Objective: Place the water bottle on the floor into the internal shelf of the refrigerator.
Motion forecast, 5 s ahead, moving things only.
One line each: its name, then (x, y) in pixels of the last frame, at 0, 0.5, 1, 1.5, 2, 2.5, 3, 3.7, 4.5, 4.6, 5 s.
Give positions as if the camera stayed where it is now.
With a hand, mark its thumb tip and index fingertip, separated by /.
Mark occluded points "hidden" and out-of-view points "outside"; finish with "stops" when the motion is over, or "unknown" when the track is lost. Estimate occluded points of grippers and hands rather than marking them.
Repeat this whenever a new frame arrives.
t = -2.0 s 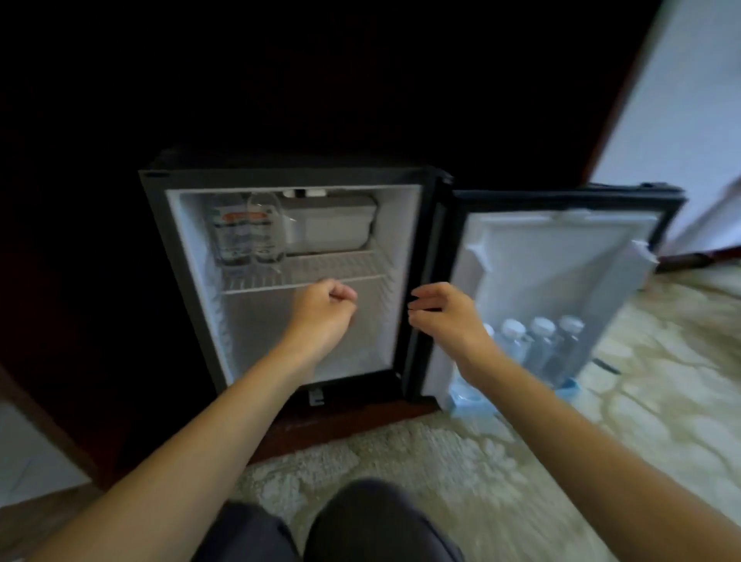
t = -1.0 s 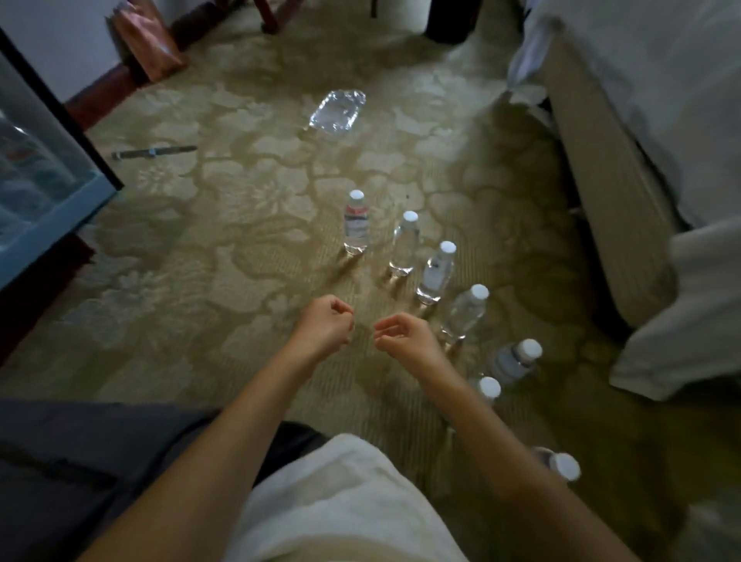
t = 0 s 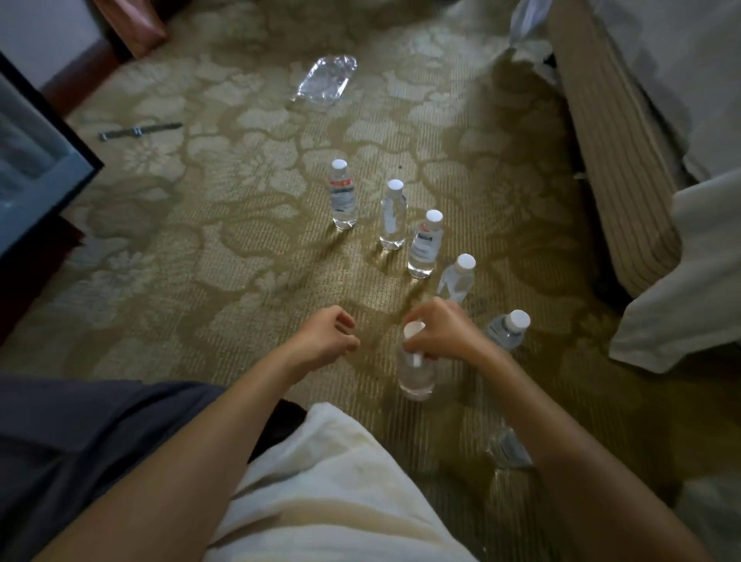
clear water bottle with white cap: (416, 362) (117, 244) outside outside outside outside outside outside outside stops
left hand: (358, 340)/(357, 326) (187, 283)/(186, 245) outside outside outside outside outside outside outside outside (119, 202)/(121, 200)
right hand: (403, 345)/(402, 329) (124, 238)/(115, 228) outside outside outside outside outside outside outside outside (213, 246)/(207, 229)

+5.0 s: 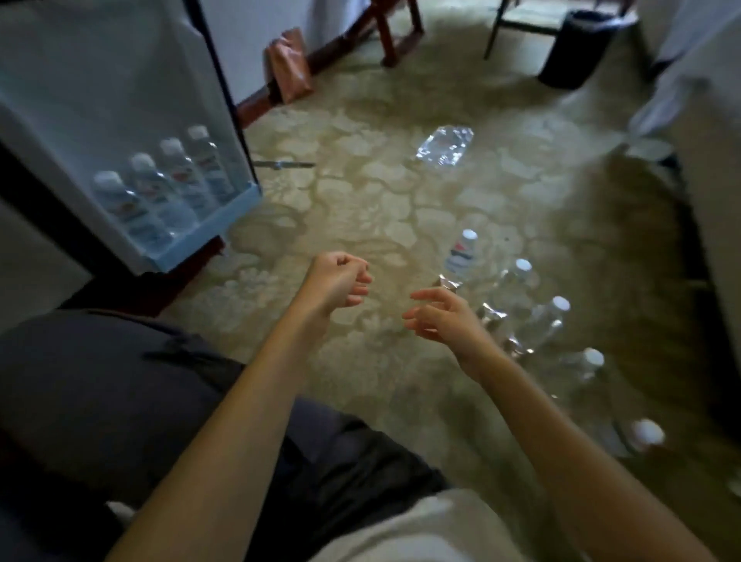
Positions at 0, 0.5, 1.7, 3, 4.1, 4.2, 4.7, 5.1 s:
clear water bottle with white cap: (625, 438) (625, 438) (491, 420) outside outside outside outside outside
left hand: (358, 265)/(370, 268) (540, 407)/(555, 421) (466, 421)/(455, 384) outside outside outside outside outside
right hand: (413, 313)/(408, 296) (585, 438)/(584, 425) (492, 401)/(503, 387) outside outside outside outside outside

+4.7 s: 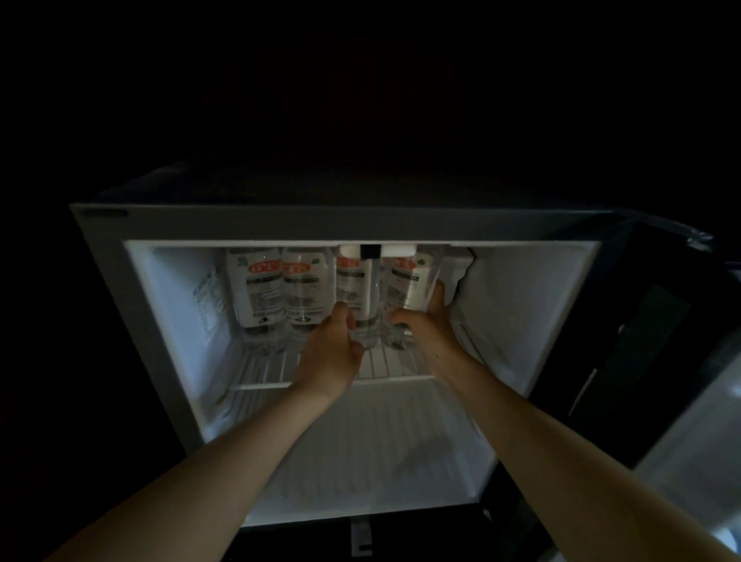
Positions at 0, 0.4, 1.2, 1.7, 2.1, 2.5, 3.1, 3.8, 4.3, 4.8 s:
left hand: (355, 333)/(358, 324) (342, 347)/(346, 324) (363, 342)/(370, 324) (361, 340)/(366, 324) (365, 349)/(369, 328) (542, 524)/(589, 556) unknown
right hand: (383, 314)/(407, 277) (381, 319)/(394, 286) (385, 322)/(393, 287) (384, 318)/(394, 288) (403, 338)/(414, 310) outside unknown

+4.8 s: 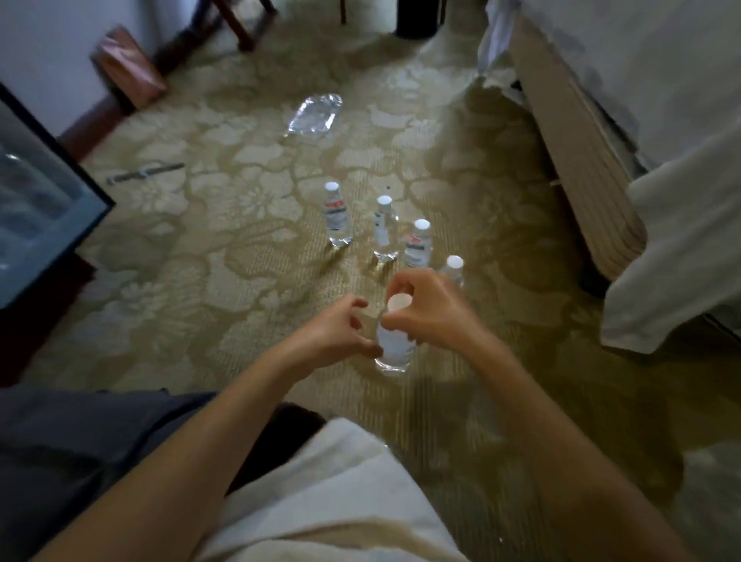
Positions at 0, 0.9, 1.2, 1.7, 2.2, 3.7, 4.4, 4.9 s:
clear water bottle with white cap: (396, 336) outside outside outside outside outside stops
clear water bottle with white cap: (452, 273) (452, 273) (452, 273) (452, 273) (452, 273) (452, 273) (452, 273) (437, 290)
left hand: (382, 353)/(371, 305) outside outside outside outside outside (277, 257)/(279, 255) (366, 278)/(368, 281)
right hand: (377, 318)/(383, 301) outside outside outside outside outside (352, 252)/(357, 245) (437, 269)/(438, 261)

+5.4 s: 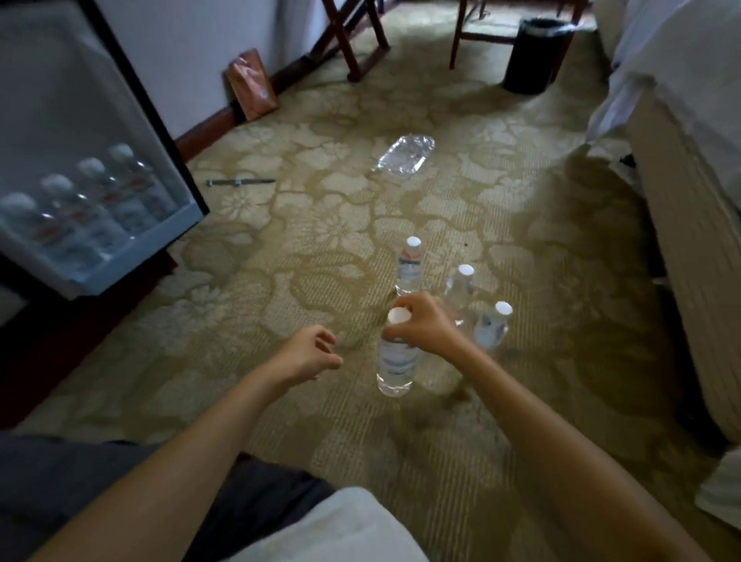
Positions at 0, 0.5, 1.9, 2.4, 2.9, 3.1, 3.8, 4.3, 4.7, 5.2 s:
clear water bottle with white cap: (396, 353) outside outside outside outside outside stops
clear water bottle with white cap: (492, 326) (492, 326) (492, 326) (492, 326) (492, 326) (492, 326) (492, 326) (492, 326) (492, 326) (465, 344)
left hand: (343, 362)/(340, 345) (56, 277)/(48, 229) outside outside outside outside (45, 221)/(51, 215) (368, 291)/(378, 289) (435, 321)/(445, 321) (397, 336)/(397, 337)
right hand: (382, 332)/(388, 319) outside outside outside outside outside (128, 213)/(101, 202) (421, 304)/(425, 296) (481, 329)/(488, 300) (460, 333)/(453, 315)

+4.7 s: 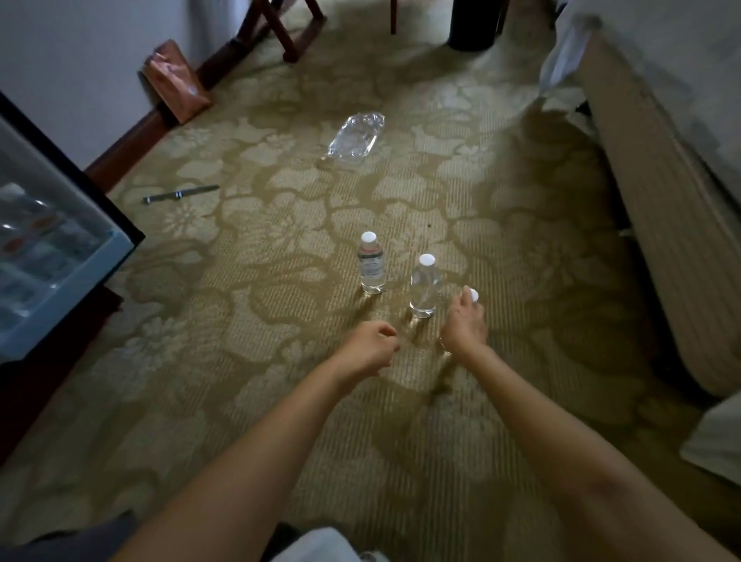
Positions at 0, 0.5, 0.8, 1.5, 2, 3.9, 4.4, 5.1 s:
clear water bottle with white cap: (463, 315) (439, 343) (369, 363) outside outside outside outside hidden
left hand: (396, 337)/(407, 336) (358, 360)/(360, 357) (298, 384)/(295, 366) outside outside outside outside (192, 295)/(206, 293)
right hand: (453, 326)/(457, 293) (431, 334)/(423, 314) (351, 336)/(353, 328) outside outside outside outside (293, 292)/(291, 283)

